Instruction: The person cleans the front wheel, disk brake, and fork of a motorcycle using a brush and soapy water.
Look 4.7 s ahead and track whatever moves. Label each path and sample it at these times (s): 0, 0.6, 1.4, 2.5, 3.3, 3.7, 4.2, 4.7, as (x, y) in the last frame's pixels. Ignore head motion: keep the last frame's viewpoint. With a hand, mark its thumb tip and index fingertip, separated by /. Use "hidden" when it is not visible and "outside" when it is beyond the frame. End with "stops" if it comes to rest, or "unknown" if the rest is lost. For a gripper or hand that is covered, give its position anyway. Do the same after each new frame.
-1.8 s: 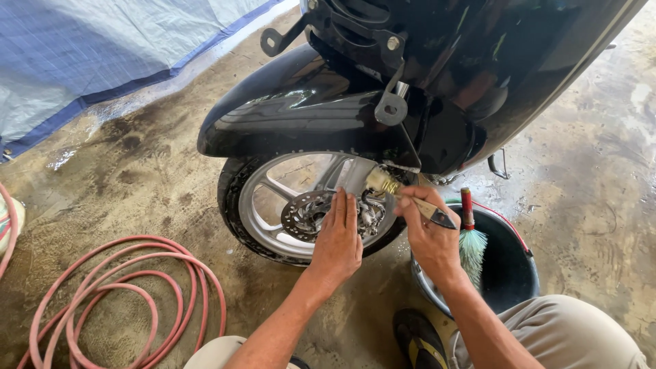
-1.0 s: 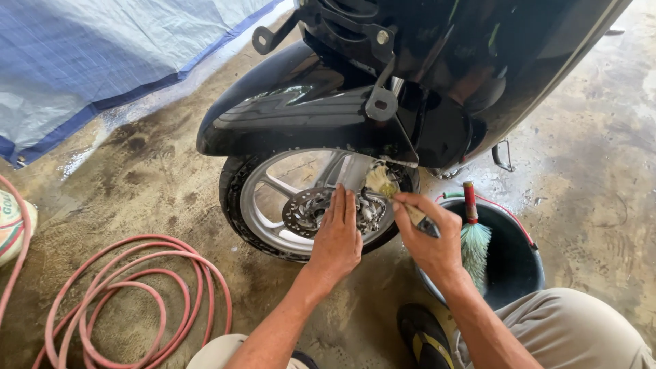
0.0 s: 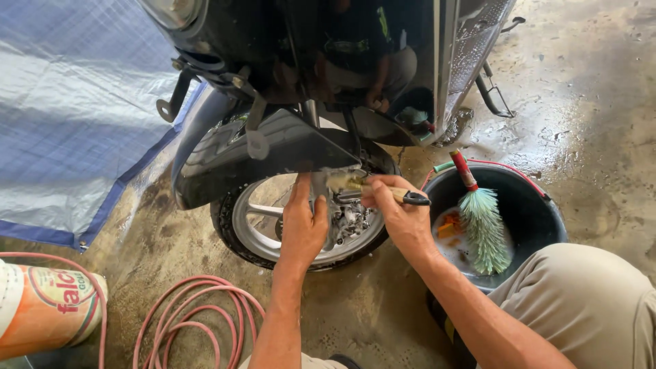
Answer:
paintbrush with wooden, black-tipped handle: (379, 190) (393, 192) (390, 184) (376, 178) (408, 167) (400, 157) (389, 181) (382, 191)
left hand: (319, 197)/(311, 163) (323, 206)/(311, 174) (329, 208)/(309, 174) (323, 213)/(307, 173) stops
right hand: (374, 185)/(366, 179) (388, 185)/(381, 184) (383, 181)/(373, 175) (371, 177)/(365, 169) (406, 159)/(403, 152) (393, 152)/(387, 146) (387, 179)/(382, 175) (375, 184)/(374, 182)

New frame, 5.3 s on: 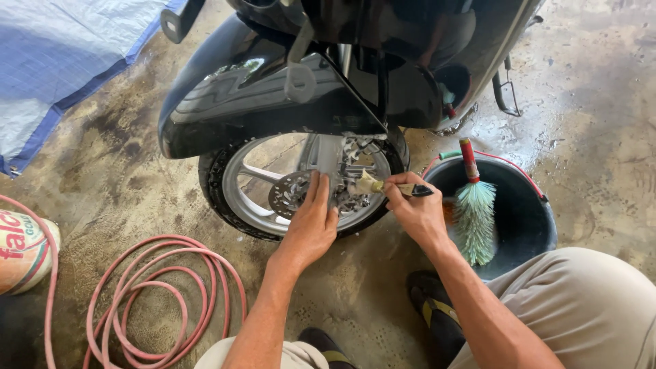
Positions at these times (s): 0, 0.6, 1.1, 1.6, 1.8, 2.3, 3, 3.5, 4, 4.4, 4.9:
paintbrush with wooden, black-tipped handle: (393, 188) (359, 213) (350, 230) (344, 238) (343, 241) (345, 223) (336, 226) (330, 218) (331, 173) (316, 224) (352, 199)
left hand: (332, 208)/(324, 172) (327, 214)/(322, 179) (322, 207)/(327, 178) (316, 211)/(324, 182) (319, 211)/(325, 184) (317, 211)/(323, 186) (320, 215)/(325, 192) (322, 214)/(328, 188) (322, 210)/(325, 181) (303, 209)/(303, 186) (315, 206)/(316, 166)
right hand: (387, 186)/(384, 182) (354, 210)/(349, 208) (341, 232)/(338, 227) (336, 242)/(333, 237) (335, 247)/(333, 240) (345, 228)/(333, 228) (340, 233)/(324, 232) (334, 223)/(317, 225) (340, 194)/(322, 194) (332, 244)/(314, 236) (361, 208)/(335, 201)

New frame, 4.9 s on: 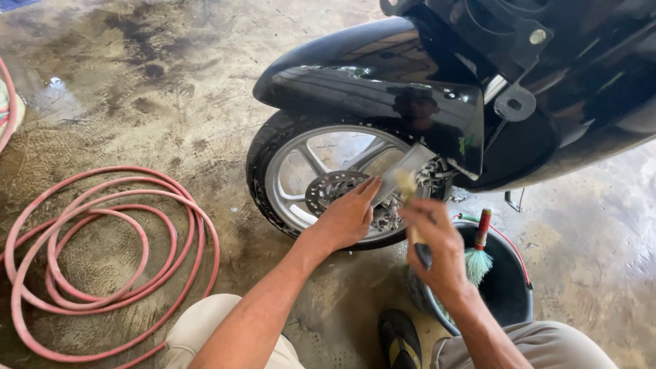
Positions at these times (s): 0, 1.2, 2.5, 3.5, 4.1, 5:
paintbrush with wooden, black-tipped handle: (413, 217) (444, 213) (445, 224) (467, 243) (451, 291) (437, 288)
left hand: (365, 208)/(381, 174) (379, 208)/(391, 180) (381, 210)/(393, 180) (404, 238)/(414, 204) (422, 282)/(437, 266) (425, 293)/(429, 279)
right hand: (414, 229)/(399, 212) (440, 218)/(429, 208) (436, 223)/(436, 216) (462, 240)/(463, 238) (443, 285)/(441, 283) (432, 288)/(429, 291)

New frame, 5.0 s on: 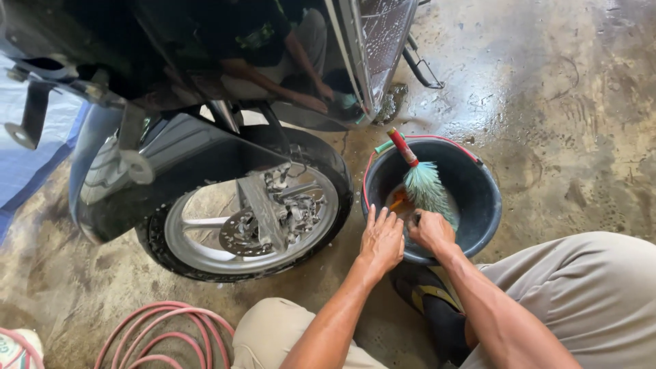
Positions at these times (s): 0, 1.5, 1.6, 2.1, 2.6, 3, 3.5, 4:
paintbrush with wooden, black-tipped handle: (415, 217) (327, 187) (317, 188) (287, 218) (296, 207) (310, 204) (331, 177) (302, 144)
left hand: (401, 236)/(399, 218) (269, 195)/(252, 162) (265, 194)/(250, 165) (256, 180)/(255, 160) (282, 211)/(254, 178) (286, 215)/(264, 184) (268, 178)/(225, 147) (256, 136)/(225, 103)
right hand: (408, 222)/(412, 224) (323, 188)/(312, 180) (314, 192)/(301, 187) (288, 228)/(279, 223) (298, 218)/(289, 211) (311, 220)/(307, 216) (328, 183)/(319, 180) (305, 154)/(293, 140)

